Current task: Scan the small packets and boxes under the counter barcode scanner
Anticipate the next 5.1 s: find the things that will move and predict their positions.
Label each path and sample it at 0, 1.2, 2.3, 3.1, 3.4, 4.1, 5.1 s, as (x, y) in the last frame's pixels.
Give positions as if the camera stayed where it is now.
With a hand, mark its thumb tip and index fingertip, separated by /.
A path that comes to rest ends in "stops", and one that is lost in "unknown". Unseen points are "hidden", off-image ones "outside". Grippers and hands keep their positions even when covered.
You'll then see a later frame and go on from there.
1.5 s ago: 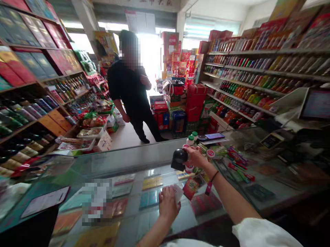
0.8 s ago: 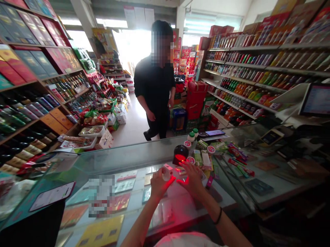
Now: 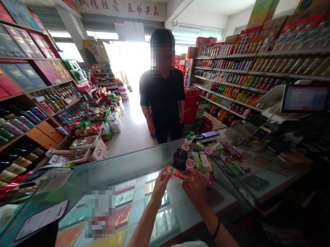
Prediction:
small red box with gold emblem: (176, 174) (177, 177) (178, 177) (178, 173) (179, 171) (179, 171) (151, 178)
left hand: (171, 171)/(170, 166) (170, 179)/(168, 171) (172, 183)/(172, 177) (177, 176)/(173, 168) (178, 173)/(174, 165) (178, 174)/(173, 166) (150, 180)/(147, 181)
right hand: (186, 180)/(182, 176) (188, 181)/(184, 173) (181, 178)/(183, 170) (181, 184)/(184, 172) (183, 180)/(184, 170) (183, 181)/(184, 171) (167, 190)/(165, 174)

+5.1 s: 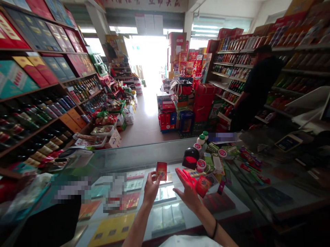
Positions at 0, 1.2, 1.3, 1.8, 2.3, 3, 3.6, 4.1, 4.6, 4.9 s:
small red box with gold emblem: (161, 172) (143, 178) stops
small red box with gold emblem: (203, 185) (203, 185) (203, 185) (203, 185) (205, 182) (202, 177) (193, 178) (192, 174) (191, 171) (191, 170)
left hand: (161, 174)/(158, 173) (160, 180)/(161, 169) (170, 182)/(171, 171) (205, 197)/(202, 178) (201, 190)/(201, 176) (191, 180)/(188, 170) (190, 187)/(187, 172) (188, 182)/(187, 169) (186, 177)/(186, 167) (186, 177)/(186, 168)
right hand: (177, 186)/(176, 170) (189, 189)/(190, 175) (196, 189)/(196, 176) (215, 193)/(214, 178) (214, 188)/(214, 173) (208, 186)/(212, 177) (201, 190)/(199, 180) (199, 187)/(198, 175) (197, 179)/(195, 172) (197, 179)/(195, 173)

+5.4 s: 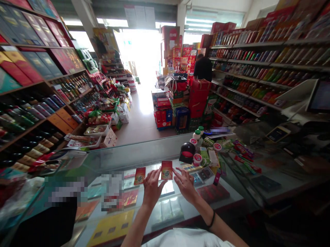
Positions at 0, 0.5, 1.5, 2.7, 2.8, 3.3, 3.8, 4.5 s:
small red box with gold emblem: (167, 170) (139, 177) hidden (143, 175) stops
pink gum bottle with white lid: (197, 160) (197, 160) (197, 160) (200, 162) (201, 162) (197, 164) (195, 165) (191, 166)
left hand: (163, 179)/(161, 168) (135, 186)/(134, 176) (154, 177)/(151, 163) (194, 169)/(190, 157) (194, 169)/(190, 158) (195, 168)/(190, 155) (194, 166)/(193, 167) (187, 164)/(185, 160)
right hand: (175, 176)/(172, 169) (146, 179)/(143, 175) (168, 175)/(168, 162) (203, 164)/(202, 155) (205, 165)/(204, 156) (207, 168)/(204, 159) (206, 170)/(204, 160) (200, 170)/(197, 161)

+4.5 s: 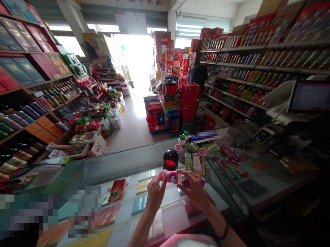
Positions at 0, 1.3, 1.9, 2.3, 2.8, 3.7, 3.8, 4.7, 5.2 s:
pink gum bottle with white lid: (172, 177) (162, 183) (112, 191) (109, 189) stops
small green box: hidden hidden hidden hidden (188, 163) (189, 162) (189, 162) (173, 185) (170, 183)
left hand: (165, 176)/(166, 171) (160, 189)/(159, 176) (117, 191)/(105, 188) (120, 189)/(103, 183) (162, 183)/(161, 170) (187, 176)/(193, 167) (188, 175)/(192, 169) (165, 192)/(168, 183) (162, 189)/(162, 180)
right hand: (178, 182)/(176, 171) (163, 187)/(164, 172) (167, 188)/(166, 175) (169, 188)/(169, 174) (183, 182)/(186, 169) (204, 177)/(196, 166) (205, 177)/(197, 166) (181, 186)/(177, 175) (180, 183)/(178, 173)

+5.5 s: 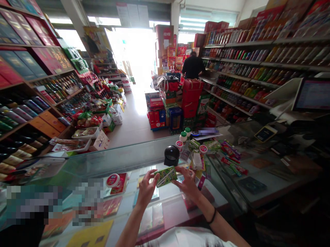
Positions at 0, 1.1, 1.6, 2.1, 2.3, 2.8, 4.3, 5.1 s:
small green box: (166, 176) (156, 183) (124, 204) (118, 193) stops
blue and white patterned card box: hidden hidden hidden hidden hidden hidden (190, 174) (184, 170)
left hand: (158, 174)/(157, 172) (149, 190)/(149, 181) (114, 214)/(117, 202) (117, 205)/(96, 199) (127, 200)/(98, 203) (130, 189)/(103, 192) (186, 180)/(186, 172) (181, 176)/(179, 167)
right hand: (174, 178)/(175, 169) (170, 183)/(168, 172) (168, 186)/(167, 177) (168, 188)/(169, 180) (169, 188)/(170, 180) (176, 185)/(175, 178) (199, 175)/(198, 174) (196, 176)/(194, 165)

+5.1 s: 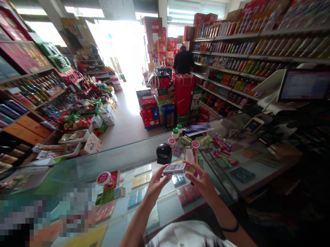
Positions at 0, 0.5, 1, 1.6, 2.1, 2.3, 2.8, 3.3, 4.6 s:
blue and white patterned card box: (174, 168) (174, 169) (175, 175) (170, 168) (166, 169) (164, 171) (115, 196) (104, 197) (106, 195)
left hand: (171, 174)/(171, 166) (171, 175)/(166, 161) (178, 185)/(174, 164) (168, 167)/(168, 166) (165, 166)/(165, 166) (161, 170)/(162, 169) (108, 197)/(109, 193) (107, 196)/(101, 195) (181, 173)/(182, 163)
right hand: (186, 174)/(184, 162) (182, 178)/(182, 165) (178, 187)/(178, 170) (172, 178)/(177, 169) (172, 182)/(172, 171) (171, 182)/(172, 171) (162, 187)/(161, 177) (159, 189)/(159, 181) (199, 171)/(195, 161)

